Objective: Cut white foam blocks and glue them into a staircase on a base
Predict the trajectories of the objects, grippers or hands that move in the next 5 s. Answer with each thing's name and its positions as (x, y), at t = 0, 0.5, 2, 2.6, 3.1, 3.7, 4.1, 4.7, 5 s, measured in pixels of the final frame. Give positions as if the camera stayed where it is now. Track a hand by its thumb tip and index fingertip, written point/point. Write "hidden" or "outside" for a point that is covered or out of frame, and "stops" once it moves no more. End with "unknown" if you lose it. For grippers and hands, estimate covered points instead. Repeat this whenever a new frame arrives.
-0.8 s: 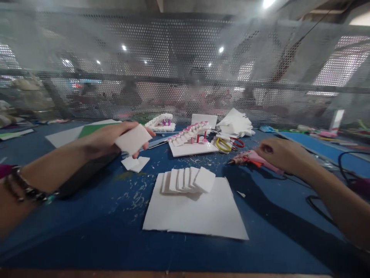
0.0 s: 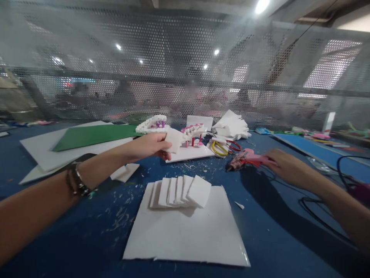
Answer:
white foam square: (173, 140) (183, 146) (169, 167) stops
pink hot glue gun: (249, 158) (250, 137) (253, 166) (253, 166) (253, 166) (253, 166) (253, 166) (250, 165) (243, 162)
white foam staircase: (180, 192) (180, 192) (180, 192) (176, 189) (176, 192) (177, 192) (178, 182) (156, 170) (152, 170)
left hand: (173, 146)/(172, 149) (178, 148)/(180, 155) (146, 194)/(163, 184) (146, 217)/(164, 195) (149, 219)/(164, 196) (169, 205)/(167, 184) (173, 193)/(179, 171) (158, 182)/(167, 157) (151, 184)/(162, 157)
right hand: (262, 160)/(264, 165) (260, 152)/(262, 152) (222, 188)/(223, 163) (187, 206)/(184, 172) (198, 200)/(192, 167) (197, 196)/(191, 172) (199, 183)/(192, 160) (264, 181)/(265, 180) (252, 166)/(251, 169)

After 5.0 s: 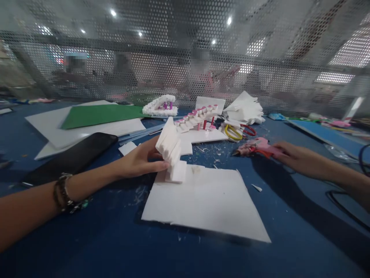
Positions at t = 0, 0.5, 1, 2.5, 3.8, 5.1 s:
pink hot glue gun: (260, 148) (211, 142) (213, 143) (214, 140) (256, 124) (272, 122)
white foam staircase: (171, 151) (170, 150) (168, 151) (169, 151) (178, 160) (192, 168)
left hand: (170, 164)/(177, 138) (169, 166)/(177, 141) (168, 166)/(176, 145) (169, 169)/(177, 142) (187, 170)/(186, 141) (165, 192)/(177, 170)
right hand: (271, 151)/(268, 154) (216, 157)/(219, 152) (223, 155)/(218, 146) (226, 152)/(220, 143) (254, 140)/(260, 130) (268, 138)/(287, 141)

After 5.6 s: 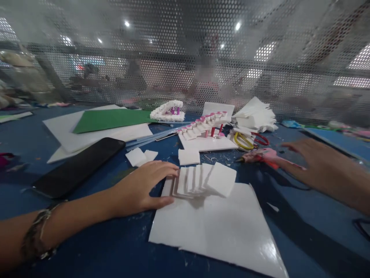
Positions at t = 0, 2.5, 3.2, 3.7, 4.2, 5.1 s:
pink hot glue gun: (267, 157) (267, 157) (273, 147) (290, 134) (284, 141) (275, 151)
long translucent glue stick: hidden (154, 138) (154, 123) (187, 92) (196, 95) (201, 131)
left hand: (174, 198)/(176, 178) (153, 139)/(153, 135) (153, 129)/(151, 124) (173, 83)/(166, 91) (216, 94)/(192, 102) (219, 134)/(195, 133)
right hand: (270, 160)/(272, 153) (302, 175)/(294, 179) (295, 154)/(289, 157) (302, 148)/(310, 157) unknown

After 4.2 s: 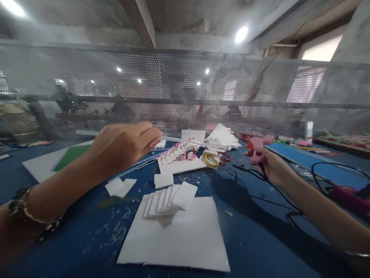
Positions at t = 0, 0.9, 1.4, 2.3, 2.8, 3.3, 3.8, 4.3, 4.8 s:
pink hot glue gun: (234, 157) (230, 166) (229, 168) (228, 170) (230, 167) (231, 174) (234, 162) (235, 155) (234, 154)
long translucent glue stick: (151, 137) (160, 158) (163, 154) (148, 142) (179, 93) (248, 97) (307, 119) (275, 133) (266, 132)
left hand: (159, 138)/(153, 139) (168, 159)/(159, 160) (169, 150)/(157, 159) (192, 155)/(176, 166) (215, 158)/(205, 165) (236, 154)/(229, 166) (246, 148)/(260, 168) (180, 184)/(184, 168) (160, 222)/(169, 193)

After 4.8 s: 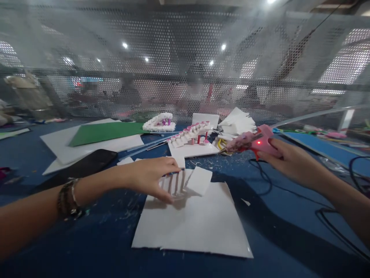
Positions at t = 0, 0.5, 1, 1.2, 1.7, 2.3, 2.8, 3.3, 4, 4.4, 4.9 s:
pink hot glue gun: (259, 141) (255, 144) (229, 157) (211, 163) (207, 164) (207, 158) (207, 155) (206, 156) (266, 150) (258, 162) (252, 166)
white foam staircase: (184, 182) (180, 177) (163, 170) (161, 169) (162, 169) (163, 169) (163, 169) (163, 169) (165, 172) (166, 170) (171, 171)
long translucent glue stick: (312, 114) (304, 116) (254, 127) (232, 125) (225, 128) (225, 128) (228, 128) (224, 127) (299, 140) (296, 155) (276, 157)
left hand: (173, 204)/(181, 177) (169, 197)/(176, 177) (161, 193)/(169, 173) (159, 192)/(167, 176) (161, 194)/(169, 175) (162, 194)/(172, 167) (163, 193)/(171, 174) (162, 194)/(170, 176) (165, 193)/(167, 180) (165, 192)/(171, 175) (169, 190)/(171, 178)
right hand: (258, 154)/(273, 157) (255, 156)/(270, 160) (223, 178)/(244, 172) (212, 182)/(225, 176) (215, 178)/(220, 176) (216, 172)/(219, 172) (213, 168)/(219, 168) (212, 169)/(218, 168) (256, 160)/(278, 165) (255, 169)/(270, 174) (201, 189)/(193, 148)

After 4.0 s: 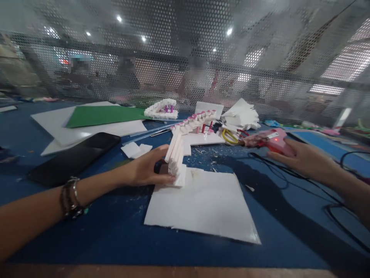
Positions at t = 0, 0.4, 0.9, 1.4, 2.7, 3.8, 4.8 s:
pink hot glue gun: (274, 141) (263, 153) (252, 154) stops
white foam staircase: (176, 158) (176, 155) (181, 156) (196, 162) (193, 169) stops
long translucent glue stick: (309, 132) (300, 147) (283, 148) stops
left hand: (175, 177)/(176, 166) (175, 177)/(179, 161) (179, 175)/(180, 164) (185, 177)/(186, 153) (161, 209)/(181, 171) (159, 225)/(182, 176) (155, 217)/(181, 170)
right hand: (263, 150)/(285, 155) (259, 159)/(273, 164) (216, 174)/(209, 133) (197, 177)/(200, 135) (201, 179)/(199, 157) (207, 191)/(203, 164) (208, 187)/(207, 151)

